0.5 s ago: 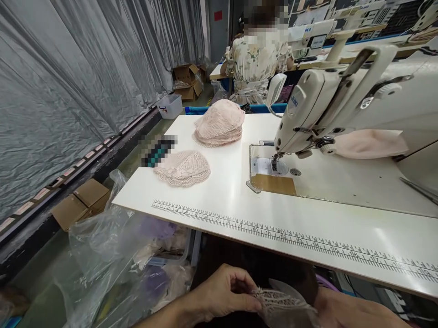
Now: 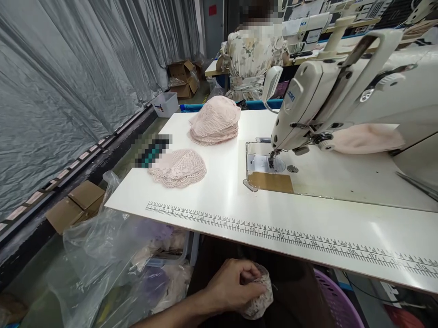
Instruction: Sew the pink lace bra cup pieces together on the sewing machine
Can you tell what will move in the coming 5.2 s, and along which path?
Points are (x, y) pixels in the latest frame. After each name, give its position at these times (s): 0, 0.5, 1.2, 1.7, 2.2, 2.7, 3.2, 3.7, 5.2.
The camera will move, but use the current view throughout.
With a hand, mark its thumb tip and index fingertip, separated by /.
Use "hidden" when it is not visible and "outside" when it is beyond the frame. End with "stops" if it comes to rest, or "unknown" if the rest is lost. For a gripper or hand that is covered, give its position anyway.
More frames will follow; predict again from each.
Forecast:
pink lace bra cup piece: (259, 293) (281, 317) (283, 309) (288, 313) (277, 310) (281, 309) (279, 303) (281, 301) (280, 314)
left hand: (266, 293)/(264, 286) (283, 293)/(288, 307) (271, 308)/(280, 291) (276, 309)/(280, 305) (280, 306)/(270, 309) outside/(261, 310) (277, 321)/(260, 305) (274, 323)/(268, 312) outside/(273, 318)

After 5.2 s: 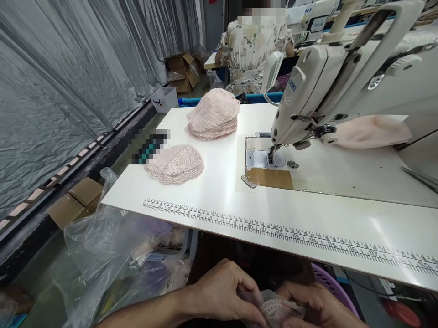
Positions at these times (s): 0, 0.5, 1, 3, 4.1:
pink lace bra cup piece: (275, 310) (273, 311) (270, 311) (223, 190) (184, 168)
left hand: outside/(268, 314) outside/(265, 314) (267, 327)/(264, 315) (181, 218)/(198, 215) (184, 176)/(187, 171)

